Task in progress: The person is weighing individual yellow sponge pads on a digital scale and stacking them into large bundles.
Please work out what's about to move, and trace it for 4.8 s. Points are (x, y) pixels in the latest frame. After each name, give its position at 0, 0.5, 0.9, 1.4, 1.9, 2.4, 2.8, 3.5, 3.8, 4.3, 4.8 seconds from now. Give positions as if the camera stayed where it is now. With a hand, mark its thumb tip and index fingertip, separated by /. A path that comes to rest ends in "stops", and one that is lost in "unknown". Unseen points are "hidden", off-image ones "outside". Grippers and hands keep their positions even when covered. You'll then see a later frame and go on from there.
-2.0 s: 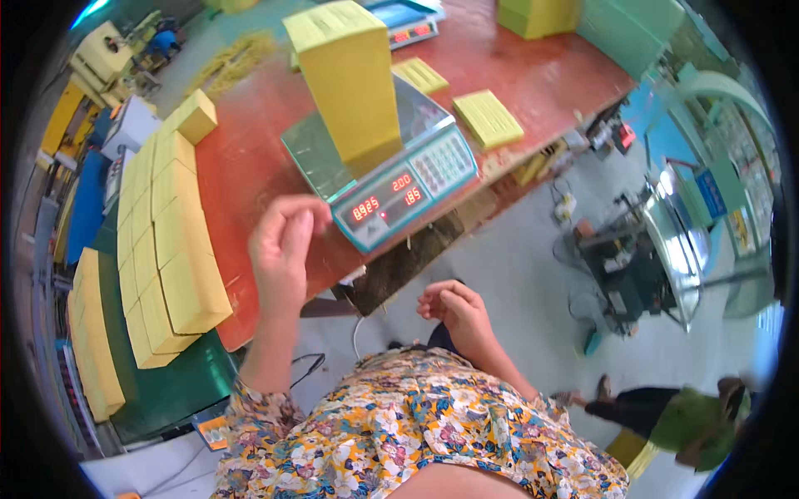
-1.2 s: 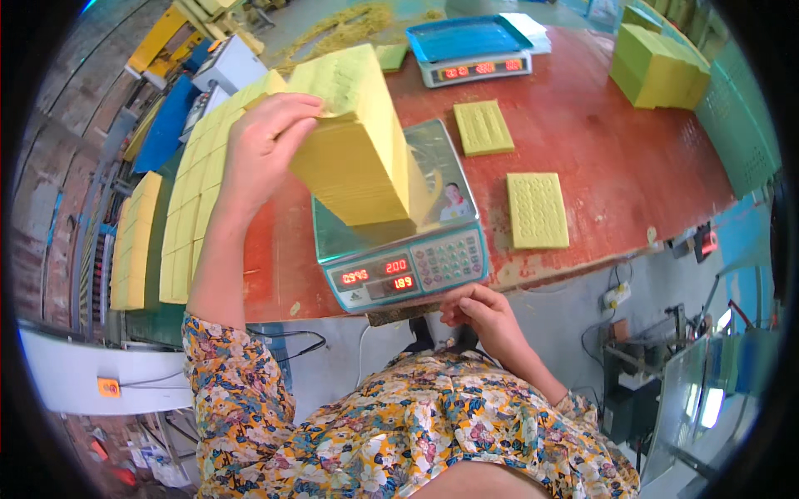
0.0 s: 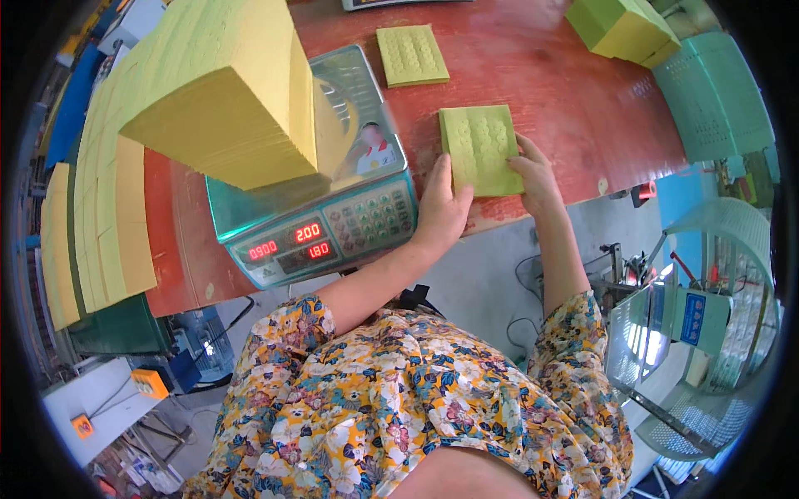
tall stack of yellow sheets: (231, 100) (231, 100) (231, 100) (268, 85) (291, 118) (342, 84) (547, 60) (585, 22) (575, 6) (582, 9) (582, 9)
left hand: (467, 185)/(446, 155) (477, 204)/(450, 161) (346, 248)/(360, 214) (234, 133)/(255, 112) (149, 73)/(199, 48) (237, 46)/(298, 45) (545, 29)/(531, 37) outside/(572, 1) outside (587, 16)/(556, 2) (259, 159)/(275, 143)
right hand: (508, 160)/(504, 135) (513, 164)/(520, 141) (486, 167)/(485, 142) (340, 110)/(335, 90) (377, 193)/(382, 176) (442, 156)/(423, 144) (574, 106)/(558, 102) (577, 71)/(583, 76) (569, 50)/(574, 57) (583, 58)/(580, 62) (361, 182)/(351, 186)

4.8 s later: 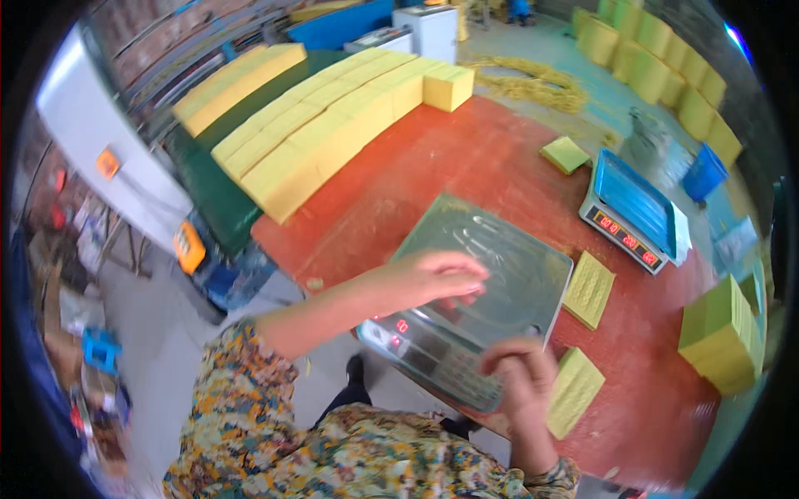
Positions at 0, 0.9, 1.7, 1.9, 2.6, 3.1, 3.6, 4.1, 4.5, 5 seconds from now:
block of yellow sheets: (448, 86) (448, 86) (454, 128) (422, 166) (303, 271) (441, 243) (498, 244) (498, 255) stops
left hand: (477, 283)/(486, 278) (408, 94)/(407, 97) (467, 114)/(469, 102) (432, 152)/(440, 135) (285, 252)/(298, 232) (404, 245)/(424, 233) (433, 248)/(455, 277) (493, 230)/(515, 196) (479, 267)/(503, 225) (297, 171)/(279, 147)
right hand: (507, 357)/(500, 354) (334, 298)/(340, 281) (339, 297)/(345, 285) (344, 287)/(348, 275) (301, 310)/(308, 296) (409, 295)/(441, 273) (498, 253)/(513, 237) (538, 389)/(540, 374) (494, 405)/(492, 390) (311, 299)/(301, 289)

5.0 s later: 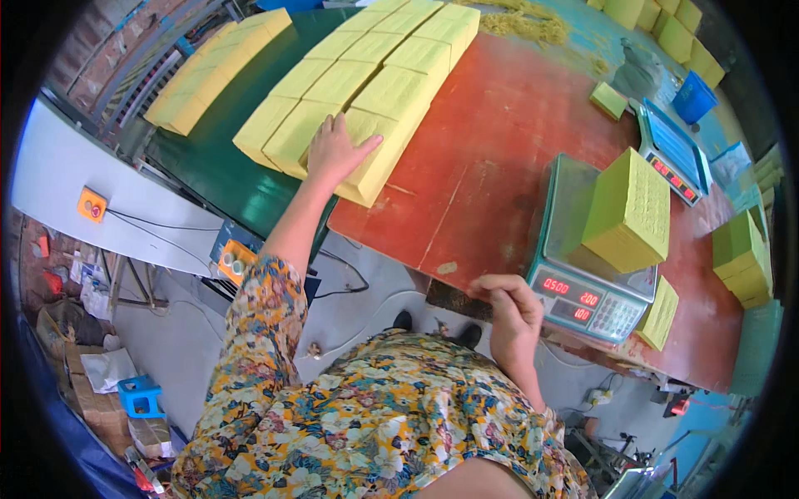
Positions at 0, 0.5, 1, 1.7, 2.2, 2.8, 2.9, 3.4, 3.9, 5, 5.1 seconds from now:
block of yellow sheets: (356, 160) (441, 247) (435, 248) (410, 267) (673, 175) (669, 179) (670, 180) (672, 188) (647, 176) (667, 198) (667, 198)
left hand: (379, 142)/(339, 116) (437, 275)/(457, 216) (388, 279)/(397, 283) (375, 258)/(392, 250) (654, 125)/(647, 133) (671, 144)/(654, 146) (670, 145)/(652, 145) (664, 142)/(650, 137) (596, 119)/(593, 125) (433, 223)/(437, 226) (432, 226)/(438, 229)
right hand: (497, 293)/(486, 287) (475, 257)/(478, 230) (468, 253)/(483, 233) (459, 277)/(461, 278) (686, 202)/(671, 191) (667, 193)/(653, 191) (664, 195)/(650, 194) (664, 200)/(651, 197) (657, 207)/(651, 193) (540, 378)/(536, 368) (523, 378)/(521, 369)

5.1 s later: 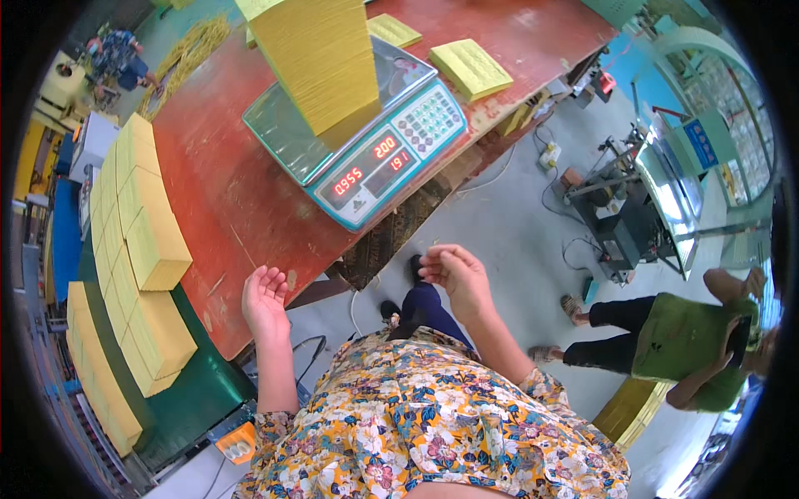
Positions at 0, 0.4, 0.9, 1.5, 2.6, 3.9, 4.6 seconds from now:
block of yellow sheets: (306, 31) (306, 31) (306, 31) (306, 31) (306, 31) (306, 31) (275, 36)
thin bunch of yellow sheets: hidden outside outside outside (490, 150) (474, 69) (474, 69)
left hand: (255, 274)/(263, 268) (257, 271)/(268, 262) (222, 212)/(233, 195) (291, 14)/(285, 0) (498, 199)/(498, 177) (313, 176)/(320, 171) (219, 15)/(246, 20)
right hand: (446, 251)/(434, 250) (440, 273)/(428, 271) (417, 242)/(404, 244) (449, 163)/(440, 169) (514, 164)/(497, 151) (499, 61)/(494, 42) (334, 69)/(334, 60)

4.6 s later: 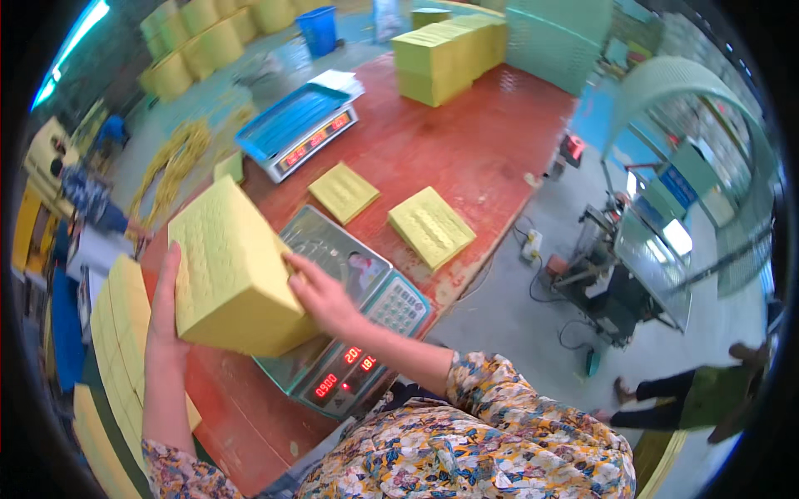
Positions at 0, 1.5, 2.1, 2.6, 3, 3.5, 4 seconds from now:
block of yellow sheets: (285, 312) (518, 140) (551, 97) (534, 83) (526, 66) (526, 68) (518, 63)
block of yellow sheets: (225, 268) (489, 115) (543, 80) (528, 61) (527, 46) stops
left hand: (166, 248)/(196, 235) (471, 109)/(471, 119) (532, 94)/(534, 58) (516, 84)/(529, 60) (515, 58)/(527, 40) (526, 60)/(536, 43) (503, 180)/(495, 150)
right hand: (292, 281)/(291, 258) (525, 147)/(513, 158) (547, 150)/(546, 141) (510, 117)/(509, 102) (504, 86)/(507, 76) (505, 79)/(507, 72) (515, 113)/(512, 107)

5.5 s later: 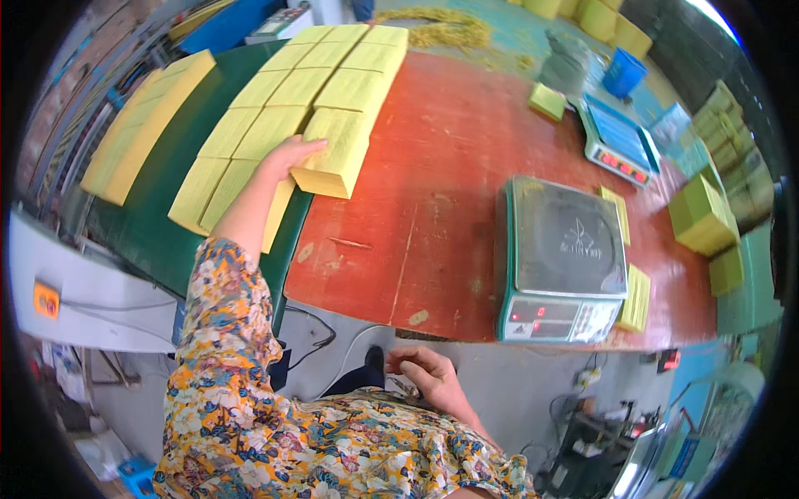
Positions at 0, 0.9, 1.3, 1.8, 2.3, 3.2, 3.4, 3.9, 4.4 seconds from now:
block of yellow sheets: (331, 152) (421, 289) (587, 210) (585, 218) stops
block of yellow sheets: (353, 94) (353, 94) (353, 94) (353, 94) (353, 110) (397, 305) (392, 321) (379, 312) (376, 317)
left hand: (326, 142)/(310, 142) (383, 278)/(393, 249) (539, 238)/(532, 216) (518, 239)/(540, 250) (345, 83)/(326, 83) (388, 254)/(387, 202) (338, 302)/(321, 275) (350, 330)/(359, 311) (346, 335)/(356, 317)
right hand: (407, 363)/(396, 356) (431, 349)/(439, 311) (616, 275)/(630, 237) (595, 245)/(607, 219) (522, 236)/(521, 202) (416, 288)/(427, 261) (415, 307)/(427, 280) (411, 311)/(424, 290) (433, 336)/(427, 334)

